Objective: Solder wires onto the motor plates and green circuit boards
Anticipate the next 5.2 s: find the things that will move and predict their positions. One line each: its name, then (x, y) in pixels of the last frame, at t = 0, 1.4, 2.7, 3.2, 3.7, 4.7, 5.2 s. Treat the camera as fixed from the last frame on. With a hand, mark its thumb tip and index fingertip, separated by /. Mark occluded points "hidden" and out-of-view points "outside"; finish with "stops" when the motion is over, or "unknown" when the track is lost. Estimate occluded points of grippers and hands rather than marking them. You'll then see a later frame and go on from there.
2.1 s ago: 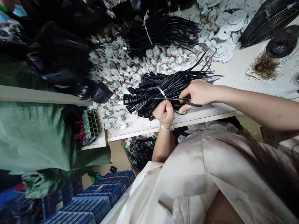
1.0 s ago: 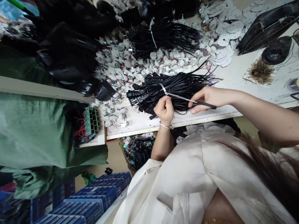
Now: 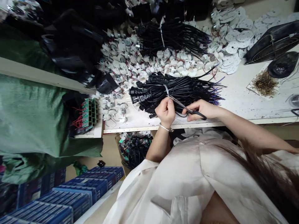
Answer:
black-handled scissors: (186, 108) (180, 103) (238, 75) (235, 91) (266, 80) (187, 91) (202, 91)
bundle of black power cords: (171, 36) (171, 36) (177, 31) (180, 40) outside (170, 95) (172, 95)
right hand: (186, 123)/(182, 115) (175, 117)/(180, 114) (225, 81)/(217, 79) (225, 93)/(222, 93) (248, 81)/(247, 75) (174, 94)/(170, 76) (202, 105)/(208, 105)

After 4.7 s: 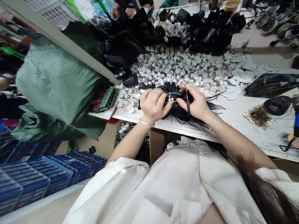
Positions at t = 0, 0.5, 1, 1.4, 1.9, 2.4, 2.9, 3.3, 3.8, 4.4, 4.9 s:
black-handled scissors: (187, 100) (196, 101) (195, 105) (181, 110) (175, 107) (177, 104) (178, 102) (173, 99) (170, 103) (174, 100) (228, 134)
bundle of black power cords: (174, 98) (176, 100) (174, 102) (169, 104) (170, 106) (170, 105) (170, 104) (168, 104) (166, 107) (170, 108) (172, 100)
left hand: (172, 100)/(165, 94) (174, 99)/(166, 97) (176, 99)/(169, 98) (170, 99)/(170, 95) (168, 100)/(169, 96) (169, 100)/(171, 96) (169, 98)/(172, 95) (166, 100)/(171, 96) (168, 107)/(171, 101) (170, 106)/(173, 102) (173, 109)/(172, 94)
right hand: (177, 99)/(178, 86) (193, 109)/(200, 114) (186, 116)/(188, 117) (171, 121)/(178, 120) (166, 108)/(176, 120) (167, 103)/(174, 115) (170, 101)/(174, 112) (159, 103)/(176, 113) (158, 111)/(177, 114) (166, 109)/(179, 110) (218, 139)/(229, 129)

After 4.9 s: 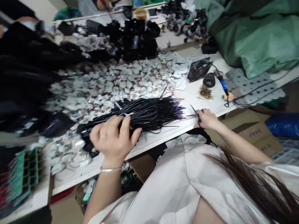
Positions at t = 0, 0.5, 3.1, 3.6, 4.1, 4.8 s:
black-handled scissors: (198, 117) (197, 111) hidden hidden hidden hidden
bundle of black power cords: (135, 107) (135, 107) (128, 118) (96, 81) (127, 76) (127, 77)
bundle of black power cords: (133, 121) (132, 122) (132, 130) (70, 55) (131, 88) (128, 91)
left hand: (140, 128)/(130, 114) (137, 124)/(128, 113) (137, 134)/(136, 129) (101, 77)/(107, 78) (147, 95)/(147, 99) (94, 103)/(95, 102)
right hand: (194, 125)/(196, 113) (198, 112)/(198, 109) (138, 119)/(139, 121) (74, 42)/(97, 57) (139, 93)/(127, 81) (141, 112)/(131, 100)

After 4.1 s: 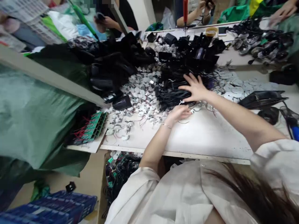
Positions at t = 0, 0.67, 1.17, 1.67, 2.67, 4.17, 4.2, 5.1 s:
bundle of black power cords: (180, 93) (179, 96) (194, 107) stops
blue soldering iron: (294, 129) (294, 129) (294, 129) outside (271, 155) (283, 160) (287, 162) (298, 166)
green circuit board with wires: (95, 126) (95, 126) (95, 126) (95, 126) hidden (169, 121) (181, 130) (211, 142)
handful of small white motors: hidden (141, 90) (150, 113) (203, 107) (212, 107) stops
small pile of white round plates: hidden hidden hidden hidden (223, 106) (228, 117) stops
left hand: (192, 105)/(190, 108) (148, 95)/(148, 94) (160, 112)/(160, 103) (211, 110)/(211, 105) (235, 118)/(231, 108) (179, 146)/(186, 139) (179, 146)/(186, 139) (194, 135)/(195, 131)
right hand: (184, 100)/(179, 87) (178, 117)/(176, 104) (273, 134)/(284, 132) (284, 138)/(285, 130) (259, 148)/(262, 146) (273, 150)/(277, 147) (278, 150)/(281, 148) (286, 150)/(286, 147)

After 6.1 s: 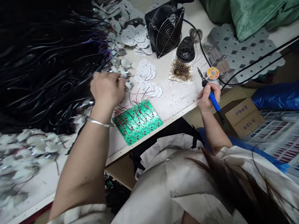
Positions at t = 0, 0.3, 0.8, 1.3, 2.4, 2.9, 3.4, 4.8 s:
blue soldering iron: (212, 96) (203, 100) (212, 107) (216, 108) (187, 114) (176, 114) (160, 135) (146, 135)
single black power cord: (83, 127) (83, 127) (83, 127) (83, 127) (83, 127) (91, 132) (97, 137) (93, 135)
left hand: (126, 78)/(121, 76) (125, 80)/(125, 82) (189, 69)/(185, 68) (190, 64)/(190, 65) (120, 88)/(123, 88) (87, 107)/(104, 98) (144, 141)/(145, 136) (129, 141)/(130, 139)
right hand: (207, 87)/(204, 83) (200, 92)/(200, 87) (206, 101)/(208, 97) (210, 103)/(213, 100) (180, 108)/(178, 106) (160, 115)/(155, 106) (148, 136)/(145, 134) (132, 140)/(132, 137)

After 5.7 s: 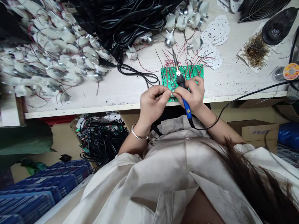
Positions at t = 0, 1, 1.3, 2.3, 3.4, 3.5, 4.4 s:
blue soldering iron: (185, 100) (212, 123) (210, 123) (204, 125) (207, 120) hidden hidden
left hand: (171, 91)/(168, 93) (168, 102)/(167, 104) (168, 102)/(167, 104) (167, 102)/(166, 104) (167, 101)/(167, 104) stops
right hand: (171, 93)/(174, 92) (201, 118)/(200, 114) (196, 117)/(196, 114) (190, 118)/(190, 114) (194, 114)/(193, 112) unknown

